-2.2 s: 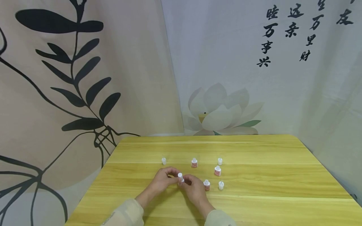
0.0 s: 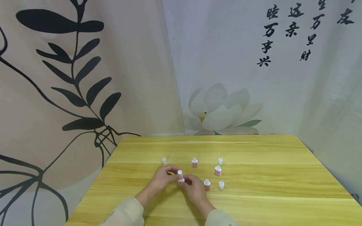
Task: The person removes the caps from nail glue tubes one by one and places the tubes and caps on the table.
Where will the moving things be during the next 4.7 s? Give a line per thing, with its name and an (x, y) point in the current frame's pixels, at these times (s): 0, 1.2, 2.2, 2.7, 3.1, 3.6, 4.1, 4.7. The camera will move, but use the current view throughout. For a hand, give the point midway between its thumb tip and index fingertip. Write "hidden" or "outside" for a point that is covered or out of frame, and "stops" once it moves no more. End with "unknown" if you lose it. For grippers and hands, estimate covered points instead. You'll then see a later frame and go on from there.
white nail glue cap with brush: (180, 173) (178, 170) (177, 168) (176, 169) (174, 167) stops
left hand: (178, 174) (176, 169) (174, 168) (174, 168) (172, 167) stops

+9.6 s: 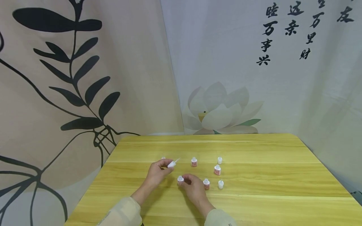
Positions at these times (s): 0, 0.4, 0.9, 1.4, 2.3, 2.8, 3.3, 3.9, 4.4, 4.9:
white nail glue cap with brush: (171, 164) (171, 165) (171, 165) (171, 164) (166, 164) (163, 164) (161, 166) (162, 170) (162, 173) (163, 174)
left hand: (170, 165) (170, 166) (170, 165) (169, 165) (165, 164) (162, 165) (160, 167) (161, 171) (161, 175) (162, 177)

